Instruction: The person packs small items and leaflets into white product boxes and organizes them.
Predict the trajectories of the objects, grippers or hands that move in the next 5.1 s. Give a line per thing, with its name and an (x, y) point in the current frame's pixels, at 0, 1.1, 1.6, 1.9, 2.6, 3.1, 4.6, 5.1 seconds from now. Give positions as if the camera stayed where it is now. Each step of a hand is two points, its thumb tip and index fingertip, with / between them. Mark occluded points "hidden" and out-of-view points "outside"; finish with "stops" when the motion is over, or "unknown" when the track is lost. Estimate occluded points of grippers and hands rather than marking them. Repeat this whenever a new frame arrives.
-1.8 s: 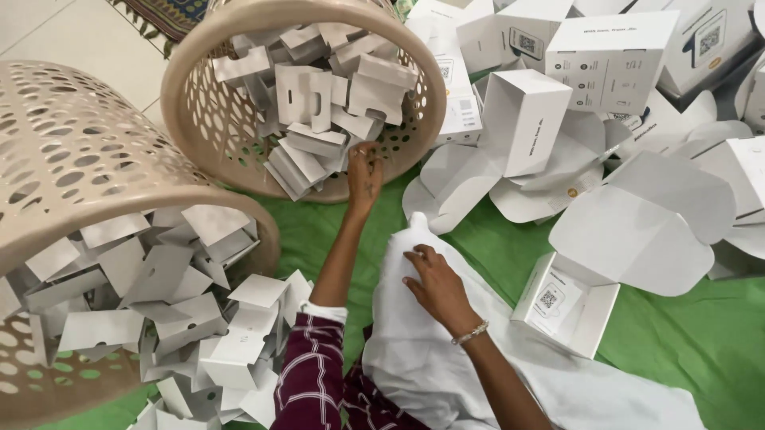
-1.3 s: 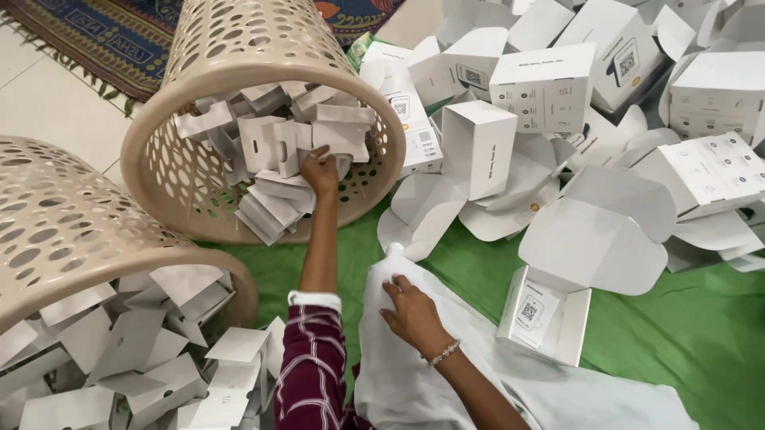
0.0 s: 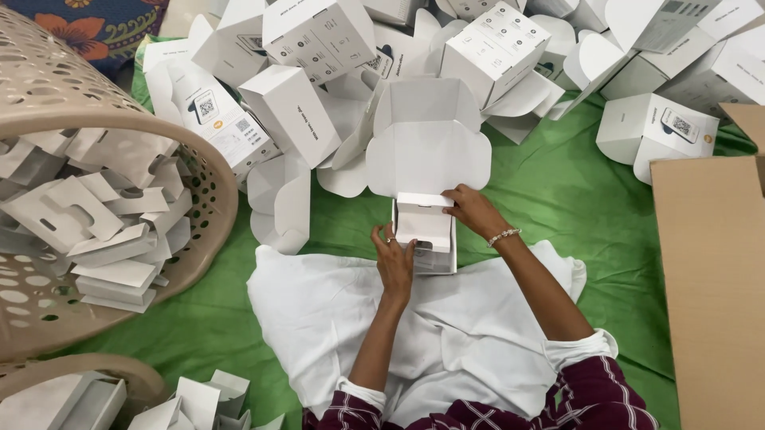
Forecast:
white cardboard insert with round notches: hidden (182, 422) (197, 394) (145, 367) (436, 299) (412, 278) (417, 231) (419, 218)
left hand: (414, 240)/(390, 224) (205, 405)/(191, 398) (218, 398)/(165, 386) (130, 419)/(84, 413) (410, 253)/(424, 232) (399, 234)/(424, 222) (388, 244)/(389, 199) (392, 232)/(388, 203)
right hand: (444, 213)/(444, 196) (249, 370)/(236, 362) (261, 358)/(253, 353) (250, 356)/(237, 341) (462, 272)/(443, 239) (454, 301)/(433, 231) (438, 248)/(436, 189) (440, 237)/(443, 193)

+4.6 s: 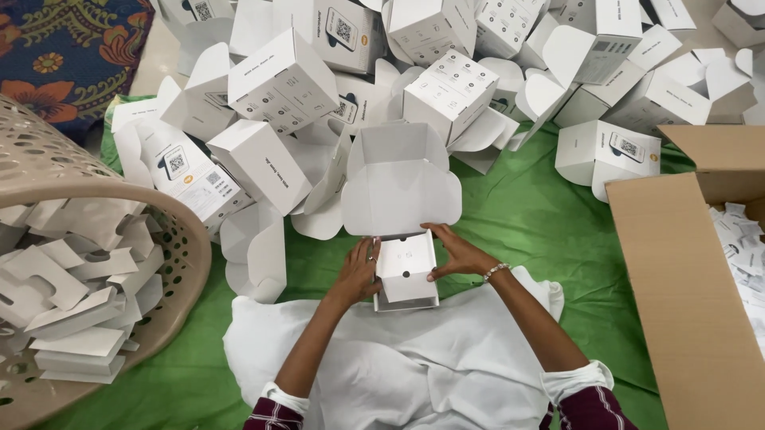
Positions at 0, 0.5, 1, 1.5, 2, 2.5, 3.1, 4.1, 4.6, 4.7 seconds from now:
white product box: (405, 275) (409, 271) (407, 271) (403, 264) (403, 270) (404, 262) stops
white cardboard insert with round notches: (406, 268) (407, 254) stops
left hand: (379, 283)/(376, 238) (381, 270)/(375, 242) (379, 270)/(372, 245) (371, 273)/(373, 245) (373, 273)/(373, 249) (379, 275)/(373, 245) (387, 261)/(380, 254) (400, 274)/(400, 266) (402, 280)/(403, 275) (404, 281)/(404, 272)
right hand: (428, 284)/(421, 226) (429, 272)/(428, 229) (426, 270)/(427, 231) (425, 269)/(427, 238) (427, 268)/(426, 244) (433, 268)/(431, 242) (433, 264)/(433, 257) (434, 270)/(434, 266) (430, 271)/(429, 264) (420, 277)/(418, 268)

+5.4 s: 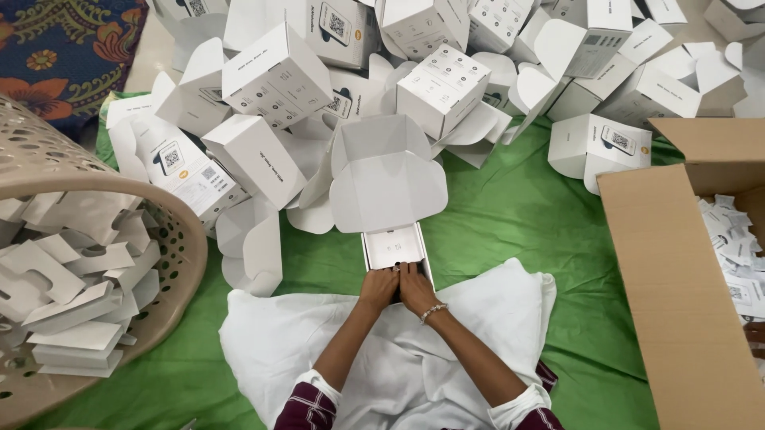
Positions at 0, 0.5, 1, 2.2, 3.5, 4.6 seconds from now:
left hand: (392, 280)/(393, 272) (392, 275)/(392, 266) (390, 277)/(390, 264) (395, 280)/(395, 261) (529, 291)/(533, 285) (531, 296)/(532, 291)
right hand: (403, 280)/(403, 269) (402, 281)/(402, 268) (402, 278)/(402, 261) (402, 281)/(403, 260) outside outside

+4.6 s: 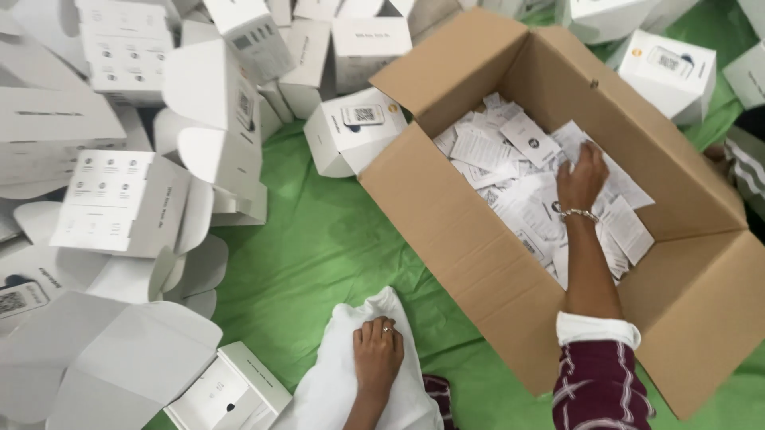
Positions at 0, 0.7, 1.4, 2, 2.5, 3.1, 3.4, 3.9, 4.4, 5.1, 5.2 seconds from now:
white product box: (229, 394) (229, 394) (229, 394) (237, 408) (260, 388) (248, 367) (258, 363) (257, 371) (230, 396) (225, 402) (225, 403)
small white sachet: hidden (301, 378) (275, 423) hidden hidden hidden hidden hidden hidden hidden hidden
left hand: (393, 331)/(391, 324) (296, 389)/(299, 382) outside (189, 418)/(195, 412) (244, 421)/(225, 412) (233, 377)/(214, 368) (216, 407)/(218, 389) (252, 385)/(216, 389) outside/(213, 419) (213, 415)/(196, 406) (212, 423)/(192, 412)
right hand: (569, 161)/(582, 145) (307, 381)/(309, 374) (293, 343)/(294, 327) (249, 346)/(257, 335) (284, 354)/(273, 341) (272, 349)/(267, 333) (295, 321)/(289, 310) (268, 369)/(285, 317) (264, 348)/(278, 338) (250, 364)/(259, 354) (253, 362)/(262, 354)

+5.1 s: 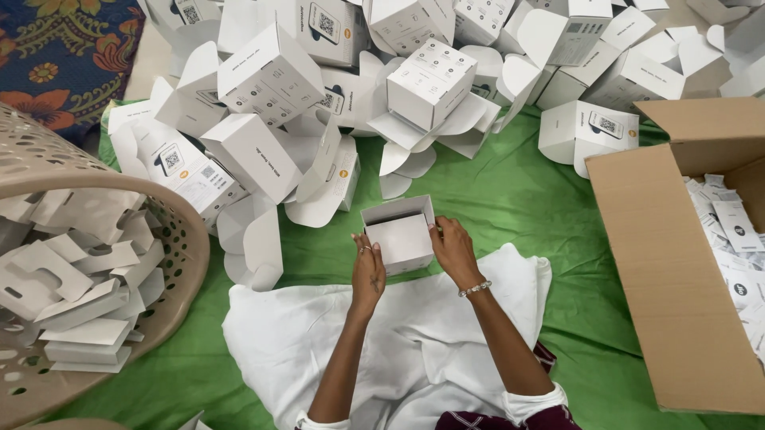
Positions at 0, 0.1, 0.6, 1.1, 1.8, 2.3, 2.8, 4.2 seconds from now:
white product box: (399, 236) (400, 236) (401, 237) (400, 243) (393, 260) (411, 266) outside hidden
left hand: (376, 242)/(362, 232) (376, 245)/(362, 232) (389, 253)/(356, 224) (382, 271)/(378, 252) (351, 262)/(381, 268) (381, 278)/(380, 265) (362, 256)/(374, 253) (357, 224)/(346, 218)
right hand: (432, 225)/(435, 225) (432, 225)/(437, 227) (435, 234)/(440, 221) (424, 269)/(416, 240) (435, 271)/(413, 261) (446, 278)/(443, 254) (655, 42)/(603, 55) (422, 196)/(412, 195)

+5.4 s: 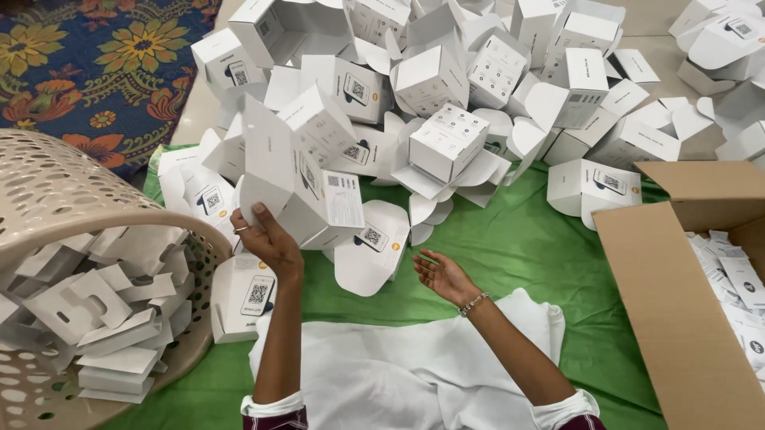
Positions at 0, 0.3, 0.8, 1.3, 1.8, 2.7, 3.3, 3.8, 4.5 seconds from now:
white product box: (313, 201) (386, 230) (384, 256) (420, 277) (438, 284) (414, 292) (396, 273) stops
left hand: (255, 208)/(256, 206) (357, 228)/(357, 212) (471, 282)/(466, 262) (401, 273)/(384, 261) (417, 289)/(408, 282) (392, 297)/(382, 258) (516, 306)/(517, 296) (565, 323)/(575, 312) (566, 321)/(573, 314)
right hand: (431, 252)/(420, 251) (400, 281)/(436, 216) (473, 241)/(485, 226) (453, 249)/(477, 237) (462, 273)/(463, 257) (436, 281)/(443, 258) (608, 272)/(604, 268) outside outside

